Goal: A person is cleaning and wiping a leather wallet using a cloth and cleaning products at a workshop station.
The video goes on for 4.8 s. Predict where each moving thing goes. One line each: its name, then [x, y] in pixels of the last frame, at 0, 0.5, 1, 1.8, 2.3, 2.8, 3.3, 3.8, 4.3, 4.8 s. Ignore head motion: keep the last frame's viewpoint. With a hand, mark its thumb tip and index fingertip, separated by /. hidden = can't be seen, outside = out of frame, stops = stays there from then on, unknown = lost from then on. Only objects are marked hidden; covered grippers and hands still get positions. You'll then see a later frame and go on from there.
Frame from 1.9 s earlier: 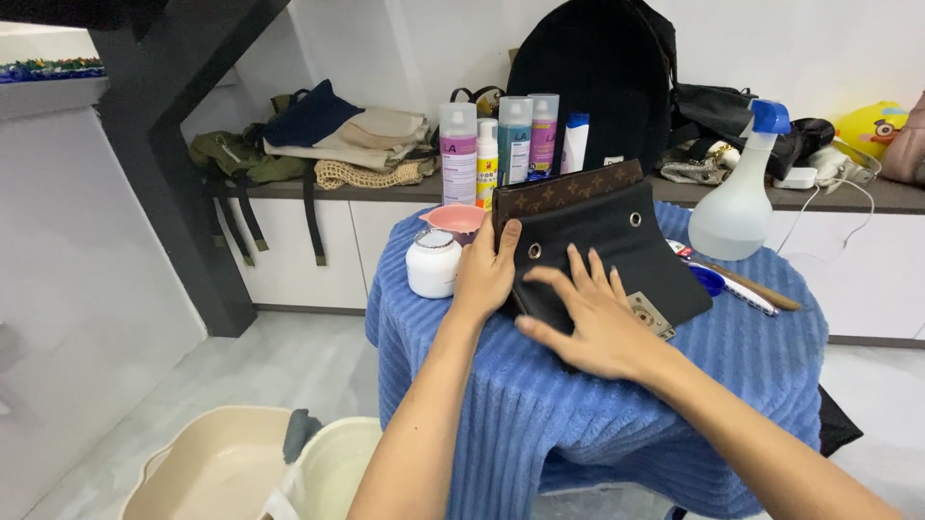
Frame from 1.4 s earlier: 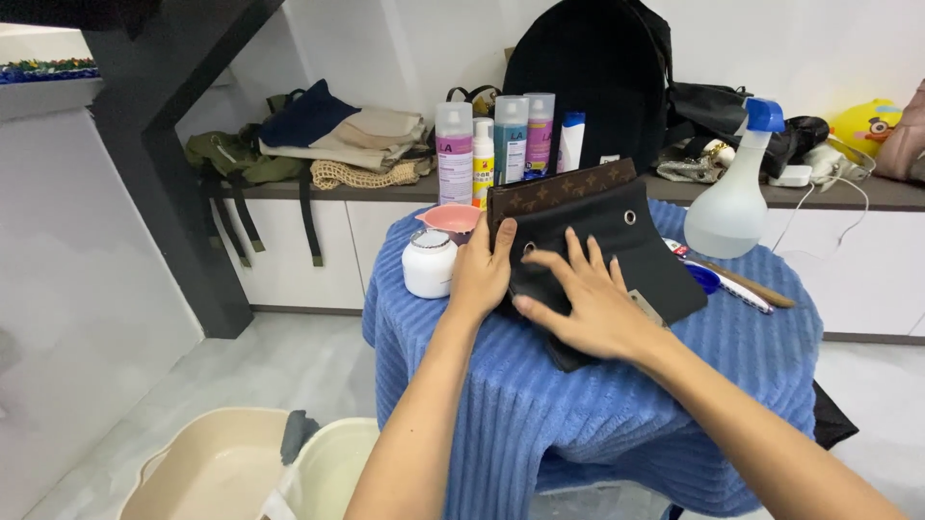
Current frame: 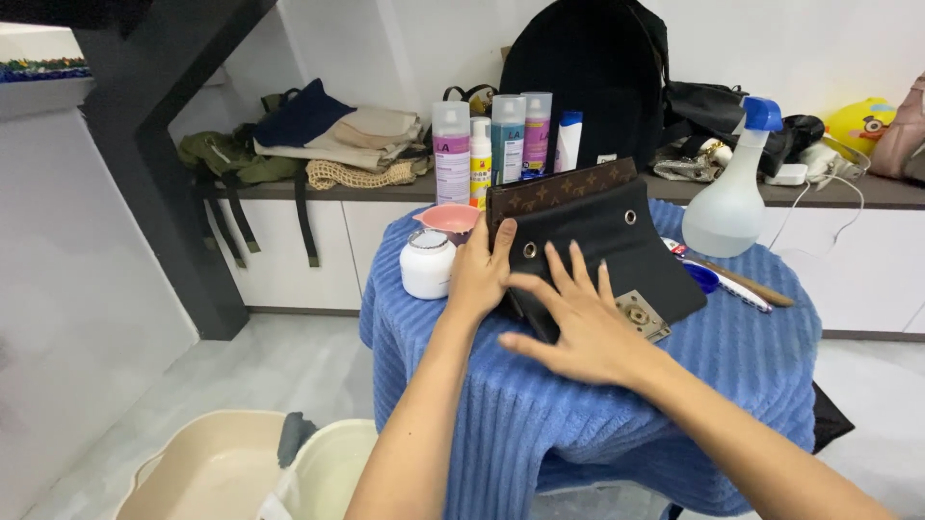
left hand: [513, 212]/[508, 211] [510, 211]/[509, 211] [482, 212]/[485, 214] [474, 208]/[480, 205] [468, 206]/[479, 201] [480, 209]/[488, 201] [481, 213]/[486, 205] [489, 210]/[483, 202] [495, 212]/[487, 200] [501, 230]/[487, 213]
right hand: [498, 345]/[504, 284] [536, 275]/[547, 227] [604, 250]/[631, 242] [578, 221]/[555, 229] [526, 307]/[507, 274] [498, 261]/[522, 164] [492, 246]/[532, 187] [539, 253]/[577, 216] [528, 287]/[564, 235] [511, 365]/[497, 305]

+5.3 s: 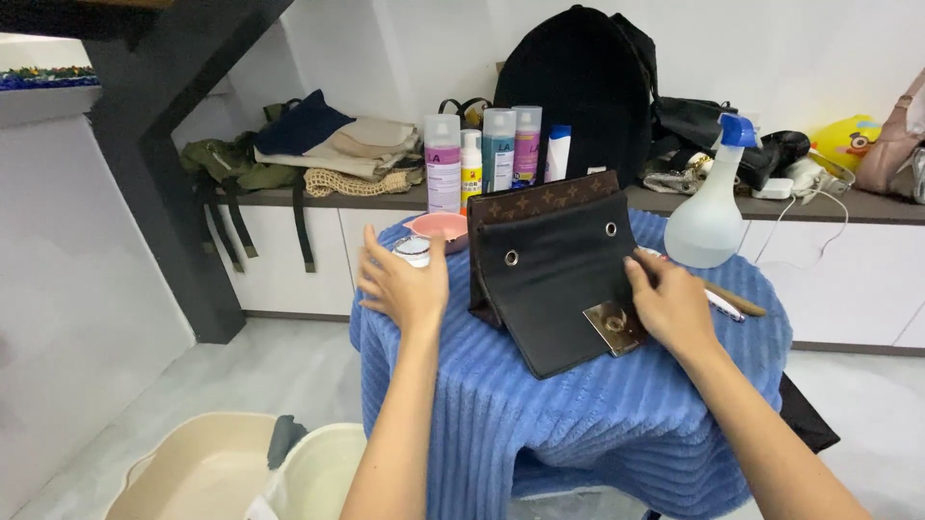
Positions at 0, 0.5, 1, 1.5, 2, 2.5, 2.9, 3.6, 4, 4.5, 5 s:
white cream jar: [412, 259] [409, 245] [466, 242] [482, 250] [501, 256] [477, 249] [419, 242] [421, 272] stops
left hand: [443, 240]/[369, 228] [434, 260]/[371, 217] [489, 250]/[452, 227] [496, 255]/[479, 240] [508, 261]/[512, 248] [503, 259]/[463, 228] [459, 249]/[395, 231] [453, 241]/[395, 210] [483, 212]/[444, 186] [505, 245]/[463, 198] [491, 244]/[467, 213]
right hand: [627, 261]/[632, 252] [646, 251]/[641, 258] [511, 358]/[498, 333] [508, 320]/[519, 275] [488, 334]/[521, 289] [525, 310]/[535, 280] [595, 266]/[604, 274] [608, 301]/[611, 297] [609, 297]/[609, 292] [614, 298]/[610, 291] [566, 334]/[574, 298]

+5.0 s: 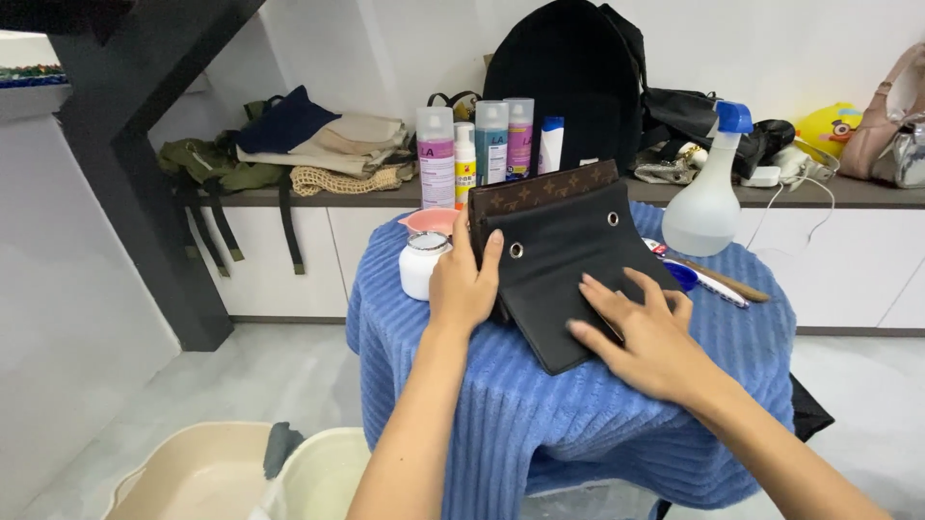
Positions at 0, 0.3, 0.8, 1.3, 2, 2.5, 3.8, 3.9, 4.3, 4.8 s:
left hand: [498, 235]/[470, 204] [500, 236]/[471, 205] [498, 236]/[472, 203] [499, 236]/[471, 208] [501, 235]/[476, 215] [499, 237]/[476, 218] stops
right hand: [577, 325]/[582, 288] [575, 330]/[583, 294] [572, 339]/[568, 304] [582, 324]/[588, 279] [577, 323]/[570, 271] [561, 359]/[540, 305] [533, 332]/[595, 209] [525, 326]/[605, 205] [534, 321]/[609, 199] [516, 296]/[584, 171]

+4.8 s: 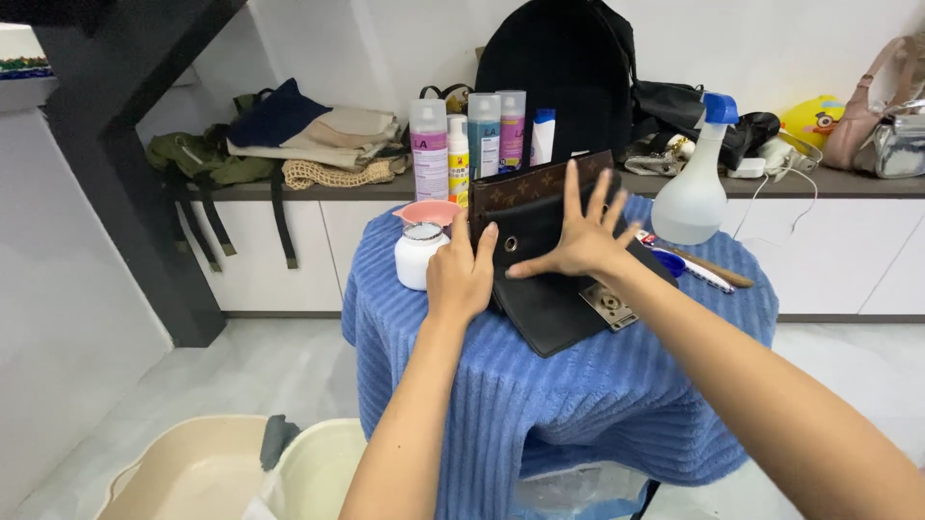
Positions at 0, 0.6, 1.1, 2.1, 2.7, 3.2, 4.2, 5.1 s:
right hand: [510, 283]/[575, 159] [530, 333]/[503, 311] [512, 341]/[498, 283] [569, 322]/[553, 302] [565, 326]/[584, 283] [546, 360]/[527, 311] [527, 354]/[515, 297] [486, 326]/[479, 255]

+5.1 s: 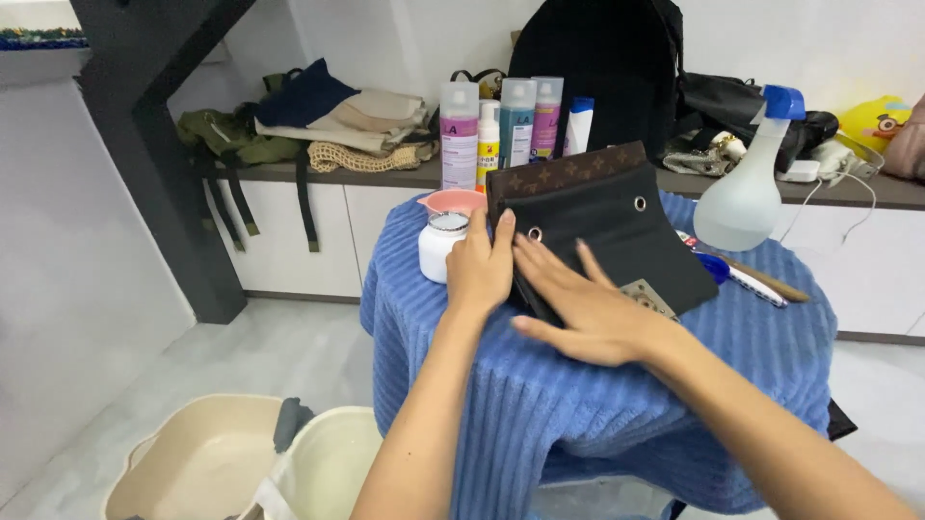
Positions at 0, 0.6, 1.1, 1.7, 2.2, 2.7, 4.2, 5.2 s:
right hand: [513, 325]/[508, 249] [578, 298]/[578, 250] [596, 306]/[592, 259] [567, 309]/[564, 248] [826, 212]/[721, 239] [774, 290]/[724, 295] [698, 292]/[736, 289] [604, 366]/[597, 303]

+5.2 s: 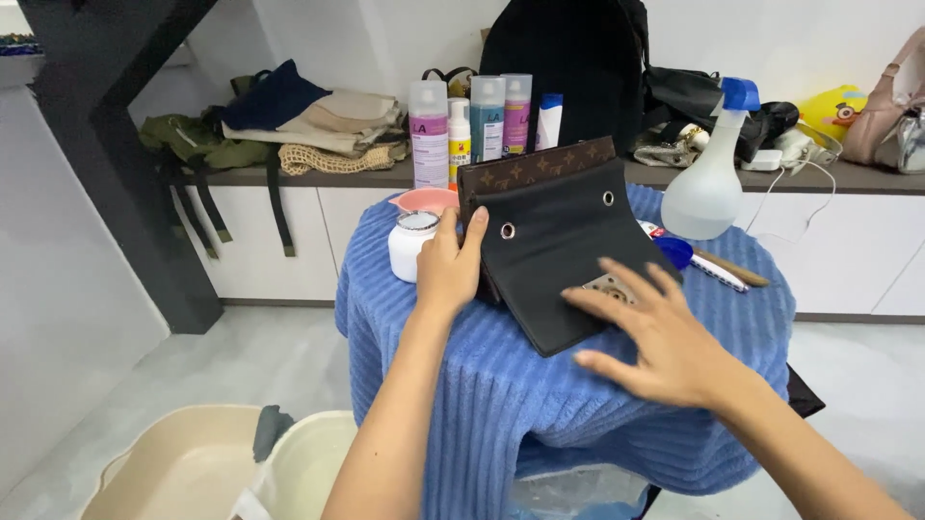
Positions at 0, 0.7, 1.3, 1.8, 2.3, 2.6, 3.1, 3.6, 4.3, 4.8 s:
white cream jar: [413, 247] [413, 247] [413, 247] [413, 247] [413, 247] [417, 237] [410, 231] [413, 213] [460, 213] [510, 224]
blue jar lid: [672, 253] [672, 253] [672, 253] [672, 253] [672, 253] [672, 253] [687, 253] [707, 252] [736, 243] [741, 249]
left hand: [484, 207]/[474, 223] [486, 209]/[477, 226] [476, 210]/[472, 217] [478, 212]/[473, 218] [452, 209]/[452, 185] [442, 235]/[375, 208] [436, 248]/[374, 210] [449, 227]/[378, 193] [490, 225]/[436, 188] [520, 231]/[521, 229]
right hand: [572, 360]/[565, 298] [561, 247]/[589, 215] [514, 268]/[525, 224] [552, 240]/[579, 212] [627, 283]/[627, 269] [651, 284]/[642, 270] [684, 274]/[665, 226] [699, 271]/[702, 226] [710, 224]/[714, 205] [555, 299]/[543, 270]

